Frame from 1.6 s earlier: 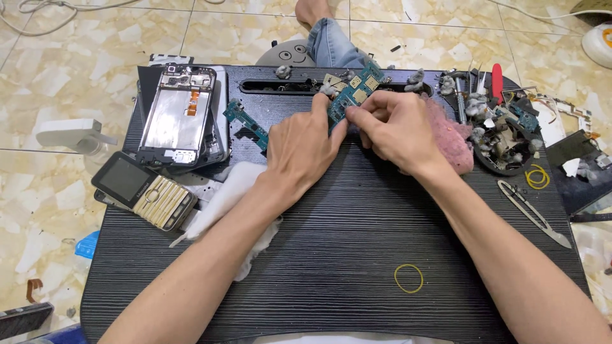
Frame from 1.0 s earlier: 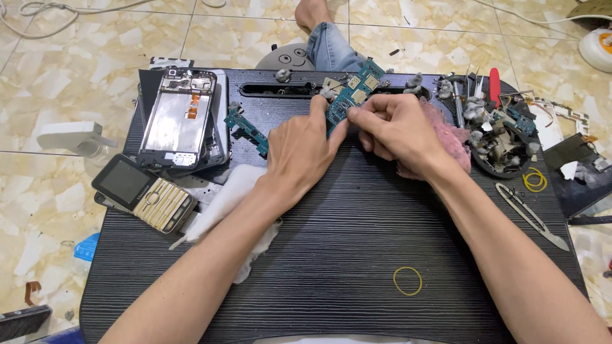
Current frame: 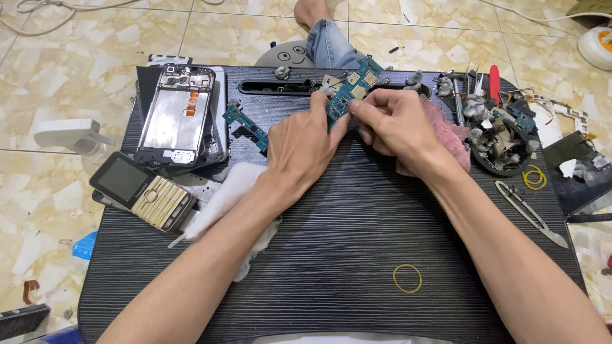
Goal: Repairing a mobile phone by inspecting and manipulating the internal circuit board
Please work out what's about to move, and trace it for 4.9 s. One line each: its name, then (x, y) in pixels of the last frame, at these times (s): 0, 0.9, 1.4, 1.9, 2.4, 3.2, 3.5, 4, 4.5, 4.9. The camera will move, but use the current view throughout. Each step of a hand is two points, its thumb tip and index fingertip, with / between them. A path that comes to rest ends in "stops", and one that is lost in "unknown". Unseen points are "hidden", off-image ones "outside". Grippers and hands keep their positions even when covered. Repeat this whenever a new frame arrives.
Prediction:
teal L-shaped circuit board: (339, 103) (341, 103) (341, 104) (339, 104) (341, 112) (343, 110) (343, 112) (343, 115) (341, 111) (322, 99)
left hand: (344, 114)/(325, 104) (344, 117)/(324, 108) (346, 117)/(324, 108) (345, 116)/(325, 104) (346, 125)/(329, 109) (344, 127)/(329, 111) (346, 128)/(331, 110) (347, 126)/(332, 114) (345, 125)/(330, 110) (327, 112)/(309, 98)
right hand: (352, 101)/(353, 117) (349, 108)/(354, 124) (351, 106)/(354, 122) (368, 102)/(364, 99) (365, 117)/(360, 118) (364, 114)/(360, 116) (364, 115)/(360, 116) (365, 118)/(360, 120) (369, 115)/(363, 115) (361, 119)/(353, 112)

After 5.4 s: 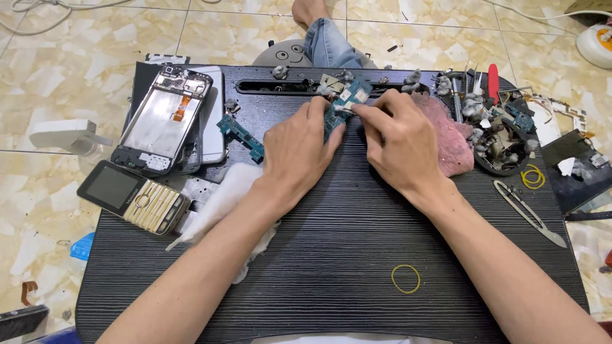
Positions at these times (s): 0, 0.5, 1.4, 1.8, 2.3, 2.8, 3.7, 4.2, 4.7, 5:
teal L-shaped circuit board: (336, 114) (338, 115) (339, 116) (339, 115) (350, 116) (341, 113) (336, 113) stops
small gray cotton wad: (348, 107) (353, 103) (360, 99) (375, 89) (275, 115) (162, 145) (169, 145) stops
left hand: (341, 127)/(325, 110) (343, 130)/(329, 111) (344, 128)/(326, 113) (344, 130)/(326, 115) (339, 135)/(327, 120) (343, 129)/(328, 112) (344, 124)/(324, 112) (342, 126)/(339, 116) (345, 122)/(345, 118) (348, 117)/(347, 118)
right hand: (366, 115)/(356, 112) (370, 113)/(355, 107) (374, 108)/(364, 103) (392, 98)/(381, 92) (252, 115)/(237, 113) (212, 147)/(162, 139) (364, 116)/(364, 115) (354, 119)/(356, 120) (355, 118)/(354, 123) (351, 119)/(354, 129)

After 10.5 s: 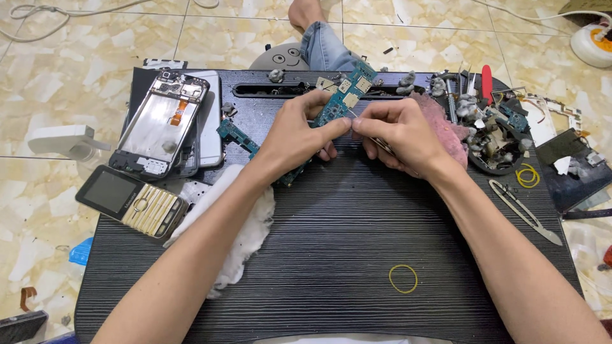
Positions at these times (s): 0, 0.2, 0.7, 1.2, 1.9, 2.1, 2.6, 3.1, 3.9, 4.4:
thin metal pick tool: (373, 140) (374, 141) (370, 144) (369, 144) (351, 116) (349, 116) (351, 117) (372, 142) hidden hidden

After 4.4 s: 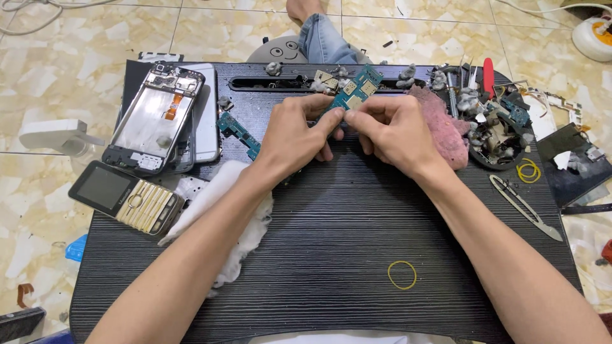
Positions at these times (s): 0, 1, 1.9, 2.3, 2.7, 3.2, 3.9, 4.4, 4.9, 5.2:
teal L-shaped circuit board: (338, 104) (330, 104) (331, 110) (341, 105) (341, 108) (342, 103) (339, 96) (334, 28) (304, 62) (302, 57)
thin metal pick tool: hidden (376, 136) hidden hidden (365, 110) (372, 105) (403, 107) (418, 94) (384, 91) (377, 92)
left hand: (336, 111)/(344, 105) (341, 110)/(331, 90) (343, 116)/(332, 88) (339, 113)/(335, 88) (341, 117)/(335, 89) (346, 120)/(335, 81) (302, 92)/(332, 64) (344, 83)/(344, 76) (323, 88)/(325, 91) (331, 88)/(329, 88)
right hand: (346, 117)/(348, 130) (355, 109)/(358, 122) (355, 116)/(355, 127) (369, 110)/(367, 118) (364, 113)/(363, 121) (367, 106)/(372, 115) (378, 89)/(377, 83) (388, 83)/(387, 94) (369, 101)/(367, 112) (367, 103)/(363, 110)

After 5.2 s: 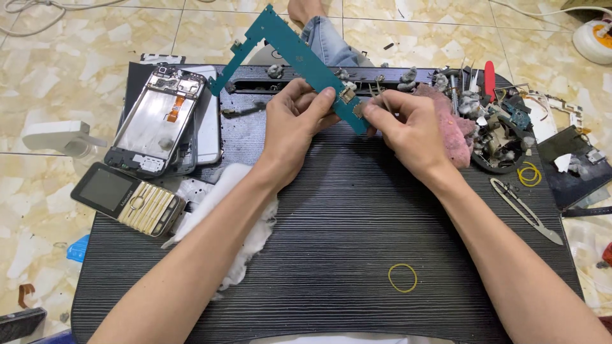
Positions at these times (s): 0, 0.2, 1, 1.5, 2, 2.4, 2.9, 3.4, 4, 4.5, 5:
teal L-shaped circuit board: (302, 59) (304, 53) (308, 56) (297, 61) (330, 73) (344, 76) (350, 86) stops
thin metal pick tool: (377, 94) (369, 94) hidden hidden (366, 90) (358, 109) stops
left hand: (332, 90)/(329, 89) (329, 89)/(327, 87) (327, 96)/(323, 94) (330, 94)/(313, 79) (340, 96)/(340, 101) (343, 112)/(349, 105) (349, 112)/(348, 116) (348, 112)/(345, 120) stops
right hand: (367, 104)/(363, 112) (363, 107)/(361, 113) (339, 115)/(337, 105) (369, 93)/(368, 102) (366, 100)/(360, 104) (356, 118)/(350, 100) (353, 116)/(353, 107) (355, 120)/(354, 110) (353, 121)/(354, 114) (355, 119)/(358, 112) (352, 121)/(356, 118)

